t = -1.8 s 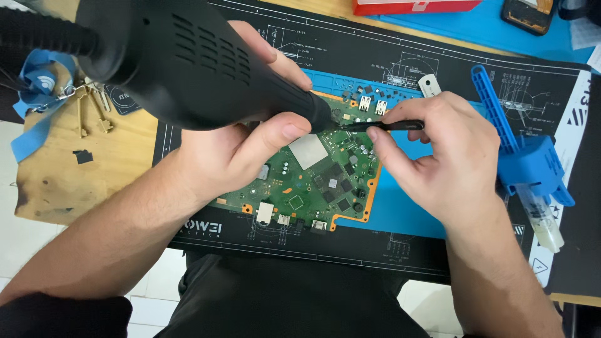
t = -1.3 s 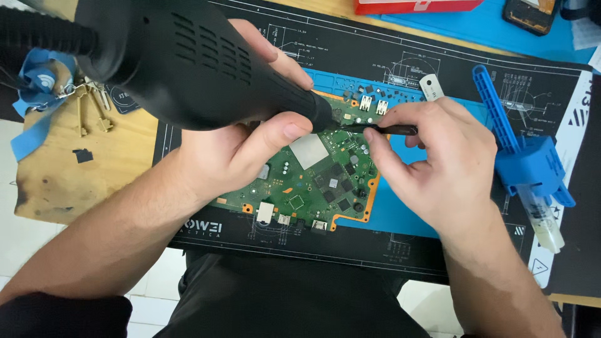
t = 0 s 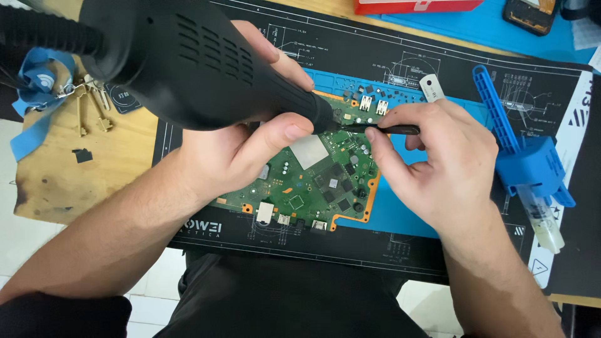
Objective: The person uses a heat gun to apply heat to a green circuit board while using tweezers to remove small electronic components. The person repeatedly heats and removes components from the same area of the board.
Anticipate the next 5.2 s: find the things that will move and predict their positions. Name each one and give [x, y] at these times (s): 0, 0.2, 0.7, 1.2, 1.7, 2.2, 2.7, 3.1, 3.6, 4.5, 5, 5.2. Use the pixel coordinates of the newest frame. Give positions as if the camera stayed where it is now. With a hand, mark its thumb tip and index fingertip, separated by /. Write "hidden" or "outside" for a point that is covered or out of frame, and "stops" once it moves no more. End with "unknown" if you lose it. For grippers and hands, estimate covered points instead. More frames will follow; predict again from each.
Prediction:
black heat gun: [201, 69] [199, 70] [197, 70] [191, 67] [186, 70] [187, 69] [190, 68] [192, 71] stops
black tweezers: [379, 129] [380, 129] [381, 128] [410, 101] [409, 81] [406, 80] [409, 113] [397, 121] [408, 112] [400, 103] stops
left hand: [308, 124]/[296, 72] [308, 124]/[296, 71] [305, 125]/[298, 75] [303, 127]/[293, 76] [302, 127]/[289, 74] [303, 128]/[283, 65] [303, 129]/[287, 67] [303, 133]/[277, 59] [305, 129]/[286, 65] [304, 130]/[303, 84] [302, 130]/[305, 87] [300, 131]/[306, 92]
right hand: [372, 131]/[386, 131] [373, 131]/[385, 130] [373, 131]/[387, 129] [402, 103]/[424, 102] [404, 79]/[422, 78] [401, 82]/[419, 77] [400, 111]/[422, 111] [389, 122]/[408, 120] [404, 119]/[425, 109] [395, 108]/[413, 99] [392, 107]/[413, 95] [392, 106]/[414, 94]

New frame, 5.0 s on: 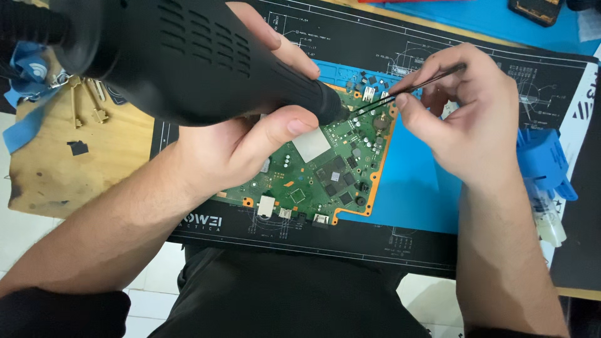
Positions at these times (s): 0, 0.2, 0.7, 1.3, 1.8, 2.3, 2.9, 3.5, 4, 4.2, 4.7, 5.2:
black tweezers: [407, 91] [407, 90] [405, 91] [406, 92] [407, 93] [412, 93] [405, 93] [402, 88] [401, 91] [401, 91] [441, 67] [436, 60]
left hand: [308, 119]/[310, 75] [306, 120]/[311, 81] [314, 122]/[299, 56] [312, 120]/[310, 75] [312, 118]/[313, 77] [310, 116]/[307, 72] [312, 114]/[304, 66] [308, 120]/[314, 85] [309, 118]/[313, 99] [310, 118]/[312, 77] [308, 117]/[306, 70] [308, 117]/[303, 73]
right hand: [398, 98]/[419, 85] [397, 97]/[420, 85] [396, 97]/[418, 86] [394, 98]/[415, 89] [395, 98]/[417, 89] [403, 103]/[426, 89] [395, 104]/[418, 87] [394, 101]/[415, 84] [393, 99]/[412, 87] [393, 101]/[413, 87] [433, 70]/[461, 65] [428, 64]/[452, 55]

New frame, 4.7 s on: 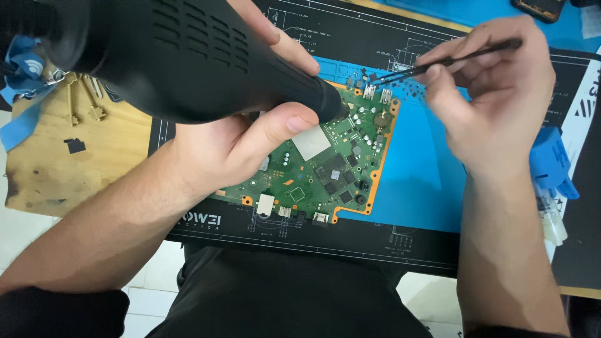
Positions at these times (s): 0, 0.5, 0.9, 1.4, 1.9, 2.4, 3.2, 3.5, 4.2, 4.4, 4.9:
black heat gun: [190, 56] [190, 56] [190, 56] [190, 59] [196, 63] [201, 63] [200, 59] stops
black tweezers: [444, 63] [438, 56] [443, 55] [417, 106] [416, 107] [399, 125] [394, 125] [387, 129] stops
left hand: [308, 115]/[307, 66] [308, 115]/[304, 69] [309, 117]/[310, 81] [310, 122]/[292, 53] [317, 123]/[303, 63] [318, 123]/[305, 60] [317, 123]/[295, 51] [320, 123]/[300, 54] [318, 124]/[298, 55] [319, 122]/[306, 63] [320, 125]/[297, 51]
right hand: [435, 67]/[464, 61] [430, 60]/[455, 50] [433, 61]/[459, 52] [409, 117]/[437, 99] [400, 116]/[435, 98] [379, 128]/[401, 121] [373, 131]/[392, 123] [372, 133]/[388, 126] [372, 134]/[388, 132] stops

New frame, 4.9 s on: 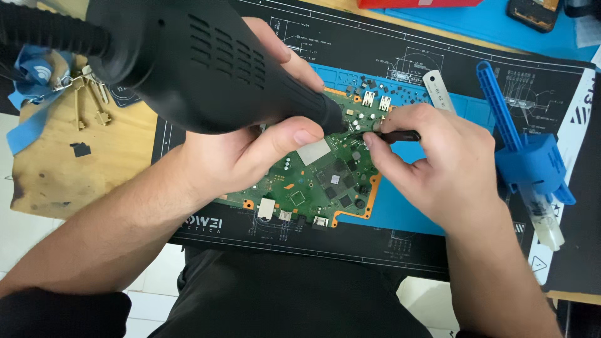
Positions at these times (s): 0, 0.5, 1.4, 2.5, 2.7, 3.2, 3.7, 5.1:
left hand: [320, 132]/[299, 62] [318, 131]/[315, 91] [318, 128]/[315, 94] [317, 130]/[316, 95] [317, 129]/[316, 97] [318, 130]/[319, 94] [320, 132]/[321, 98] [323, 132]/[315, 81]

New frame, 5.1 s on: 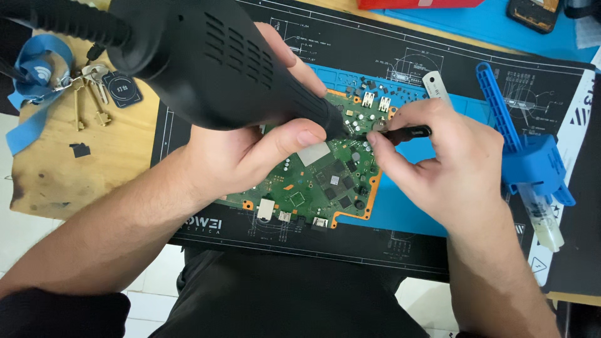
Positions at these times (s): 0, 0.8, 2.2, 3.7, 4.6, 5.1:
black tweezers: [392, 135] [389, 135] [390, 135] [426, 87] [407, 126] [407, 130]
left hand: [322, 133]/[314, 82] [321, 134]/[310, 74] [319, 135]/[316, 94] [320, 136]/[312, 84] [318, 136]/[317, 96] [317, 136]/[316, 96]
right hand: [374, 138]/[396, 131] [371, 138]/[394, 132] [373, 136]/[393, 135] [411, 83]/[437, 82] [389, 125]/[412, 125] [394, 139]/[412, 123]

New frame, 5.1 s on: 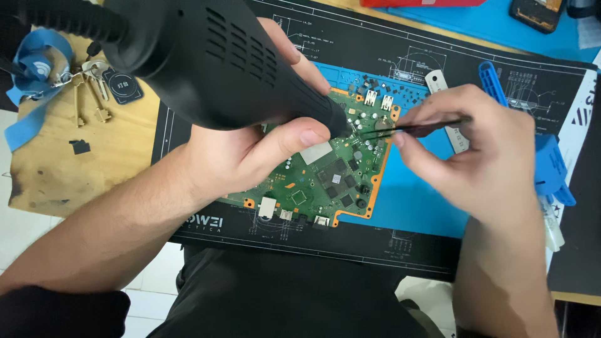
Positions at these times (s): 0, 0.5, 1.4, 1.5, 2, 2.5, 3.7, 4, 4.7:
black heat gun: [221, 67] [220, 67] [221, 66] [222, 66] [222, 68] [232, 76] [231, 77] [227, 74] [221, 72]
black tweezers: [411, 129] [409, 123] [405, 117] [405, 117] [404, 121] [404, 123] [404, 124] [407, 123] [443, 77]
left hand: [323, 134]/[322, 93] [327, 133]/[319, 88] [325, 132]/[325, 100] [326, 134]/[326, 100] [328, 132]/[322, 91] [334, 140]/[327, 92] [334, 140]/[327, 93] [332, 137]/[329, 96] [331, 137]/[305, 61]
right hand: [398, 137]/[417, 121] [396, 141]/[405, 123] [395, 131]/[401, 115] [393, 131]/[400, 117] [392, 134]/[400, 122] [391, 136]/[401, 123] [393, 137]/[400, 125] [394, 136]/[404, 126] [430, 80]/[443, 74]

